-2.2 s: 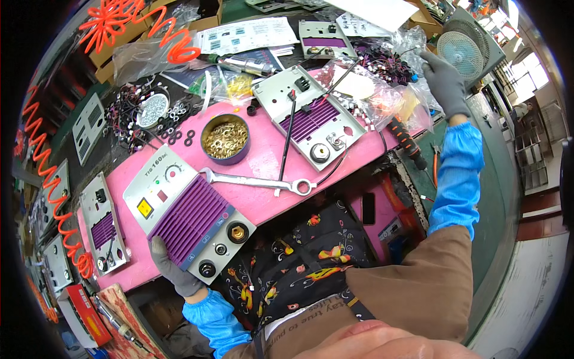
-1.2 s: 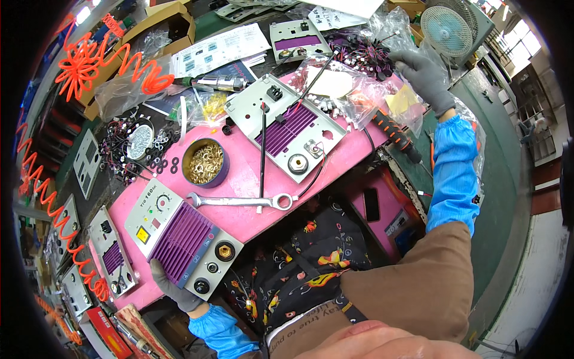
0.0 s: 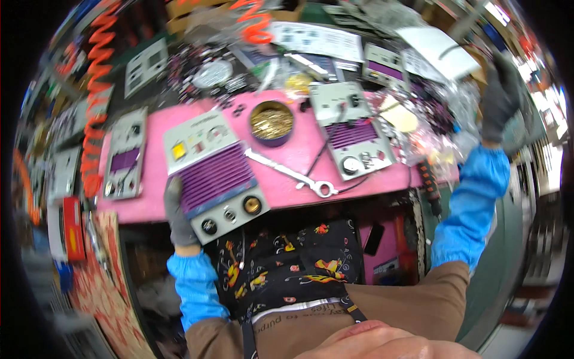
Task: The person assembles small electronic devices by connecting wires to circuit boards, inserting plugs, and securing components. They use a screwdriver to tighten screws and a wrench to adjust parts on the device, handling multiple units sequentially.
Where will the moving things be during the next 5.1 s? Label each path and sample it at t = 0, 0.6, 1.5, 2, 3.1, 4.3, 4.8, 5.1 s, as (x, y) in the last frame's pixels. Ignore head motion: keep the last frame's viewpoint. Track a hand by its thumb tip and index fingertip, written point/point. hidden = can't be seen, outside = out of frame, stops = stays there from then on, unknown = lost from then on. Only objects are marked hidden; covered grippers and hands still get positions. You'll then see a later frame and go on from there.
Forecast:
grey welder front panel with purple grille: (213, 178) (206, 178) (205, 179) (206, 179) (218, 156) (209, 199) (222, 187) (163, 173)
black-sleeved cable with switch: (459, 45) (194, 81) (182, 108) (191, 84) (166, 174) (174, 183) (171, 173) (160, 175)
left hand: (176, 178)/(192, 163) (184, 175)/(195, 158) (185, 174)/(196, 160) (184, 172)/(195, 158) (233, 205)/(217, 187) (237, 234)/(215, 211) (247, 218)/(226, 198) (182, 210)/(167, 191)
right hand: (491, 63)/(494, 53) (277, 31)/outside (244, 60)/(233, 31) (237, 28)/(231, 9) (239, 156)/(232, 132) (233, 182)/(186, 144) (225, 180)/(181, 129) (229, 215)/(216, 171)

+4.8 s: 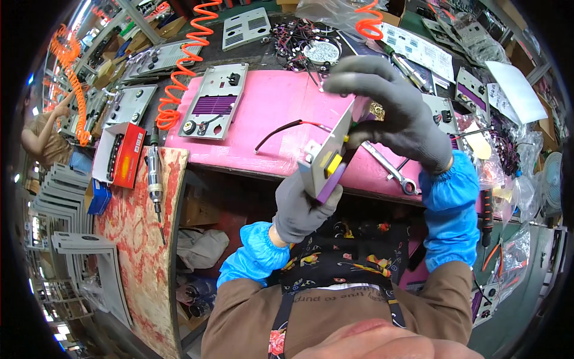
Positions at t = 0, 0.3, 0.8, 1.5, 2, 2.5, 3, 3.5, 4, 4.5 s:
grey welder front panel with purple grille: (334, 153) (285, 120) (317, 101) (305, 141) (308, 138) (313, 138) stops
black-sleeved cable with switch: (289, 125) (275, 124) (253, 123) (271, 128) (282, 121) stops
clear parts bag with cream label: (480, 153) (480, 153) (480, 153) (480, 153) (480, 153) (480, 153) (480, 153) (480, 153) (489, 161) (489, 146)
left hand: (342, 190)/(326, 166) (290, 163)/(271, 142) (348, 172)/(322, 141) (253, 142)/(242, 125) (256, 96)/(259, 90) (260, 97)/(258, 88) (245, 98)/(248, 92) (346, 57)/(342, 38) (488, 175)/(481, 165) (498, 163)/(497, 156)
right hand: (348, 145)/(331, 85) (327, 182)/(335, 136) (326, 167)/(334, 135) (336, 158)/(327, 137) (375, 159)/(385, 134) (468, 188)/(466, 184) (495, 191)/(496, 184) (489, 209)/(495, 201) (485, 206)/(490, 198) (483, 171)/(482, 171)

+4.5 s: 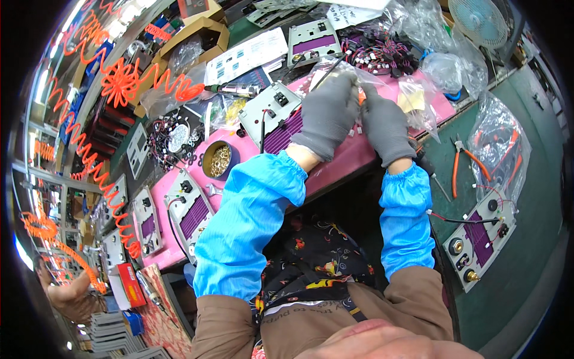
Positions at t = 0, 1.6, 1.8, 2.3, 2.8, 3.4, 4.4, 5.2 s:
grey welder front panel with purple grille: (190, 214) (190, 214) (190, 214) (190, 214) (190, 214) (190, 214) (215, 203) (214, 208)
thin twisted red and black wire: hidden hidden hidden hidden (235, 124) (159, 164) stops
clear parts bag with cream label: (345, 76) (358, 76) (357, 75) (371, 79) (336, 94) stops
left hand: (357, 87)/(352, 79) (338, 100)/(335, 80) (332, 92)/(331, 79) (345, 97)/(337, 62) (251, 144)/(263, 134) (176, 184)/(184, 177) (186, 191)/(184, 185) (184, 194)/(182, 187)
right hand: (365, 104)/(366, 103) (374, 83)/(375, 71) (379, 76)/(381, 69) (420, 71)/(423, 60) (270, 154)/(264, 141) (184, 191)/(190, 188) (168, 178)/(170, 175) (171, 180)/(173, 178)

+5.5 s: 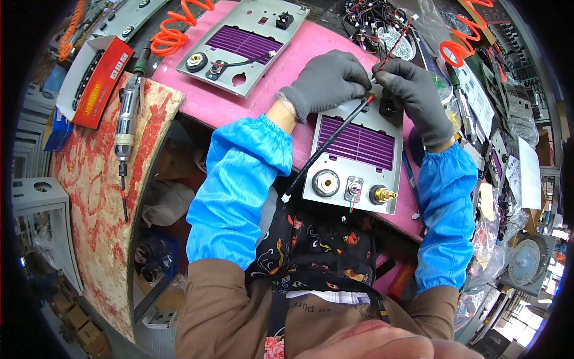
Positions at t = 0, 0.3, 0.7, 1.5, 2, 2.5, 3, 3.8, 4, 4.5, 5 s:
thin twisted red and black wire: (394, 47) (391, 44) (390, 44) (377, 48) (361, 62) (358, 49) (360, 51) hidden hidden hidden (376, 68)
left hand: (360, 93)/(362, 84) (362, 91)/(361, 84) (362, 89)/(360, 81) (361, 88)/(358, 80) (361, 90)/(361, 70) (362, 90)/(361, 76) (362, 90)/(359, 80) (372, 83)/(370, 72) (362, 82)/(357, 70) (357, 92)/(351, 85) (354, 96)/(358, 84)
right hand: (380, 74)/(376, 73) (380, 76)/(375, 74) (379, 73)/(375, 71) (372, 76)/(369, 70) (366, 87)/(359, 64) (378, 71)/(378, 65) (378, 87)/(381, 81) (386, 101)/(381, 81) (381, 96)/(375, 81) (373, 103)/(366, 79) (367, 98)/(359, 87)

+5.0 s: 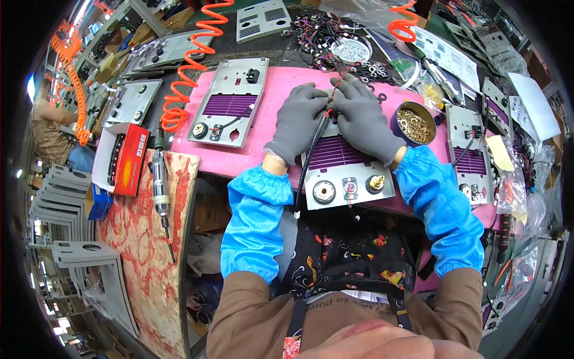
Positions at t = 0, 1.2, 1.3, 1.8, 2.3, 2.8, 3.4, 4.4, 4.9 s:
grey welder front panel with purple grille: (343, 154) (317, 144) (317, 143) (317, 143) (317, 145) (318, 144) (322, 145) (317, 138) (315, 135)
thin twisted red and black wire: (337, 83) (305, 63) (306, 61) (306, 63) (305, 69) (306, 75) (309, 66) (308, 66) (316, 67)
left hand: (330, 114)/(329, 103) (305, 107)/(313, 93) (305, 107)/(312, 93) (306, 107)/(313, 94) (305, 108)/(312, 95) (307, 108)/(313, 94) (312, 107)/(315, 95) (307, 104)/(312, 92) (306, 101)/(311, 90)
right hand: (340, 111)/(331, 105) (525, 247)/(523, 239) (525, 245)/(525, 236) (516, 227)/(514, 220) (512, 231)/(513, 236) (512, 220)/(514, 223) (511, 216)/(513, 220) (520, 219)/(520, 209) (538, 256)/(544, 244)

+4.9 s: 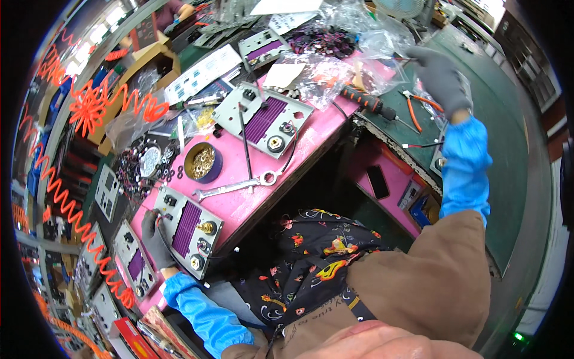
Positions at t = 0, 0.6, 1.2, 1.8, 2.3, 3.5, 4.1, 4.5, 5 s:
grey welder front panel with purple grille: (187, 230) (195, 222) (198, 224) (199, 225) (199, 224) (194, 230) (196, 227) stops
thin twisted red and black wire: (141, 201) (144, 196) (149, 193) (153, 192) (157, 192) (157, 195) (149, 197) (152, 190) (152, 190)
thin twisted red and black wire: hidden hidden (151, 174) (157, 173) (157, 172) (157, 184) stops
left hand: (160, 221)/(156, 212) (167, 218)/(159, 203) (169, 210)/(166, 204) (169, 210)/(167, 202) (169, 207)/(165, 205) (170, 213)/(165, 208) (169, 210)/(166, 207) stops
right hand: (416, 63)/(407, 51) (195, 151)/(190, 153) (154, 188)/(155, 188) (159, 186)/(158, 187) (159, 186)/(158, 187) (159, 196)/(159, 195) stops

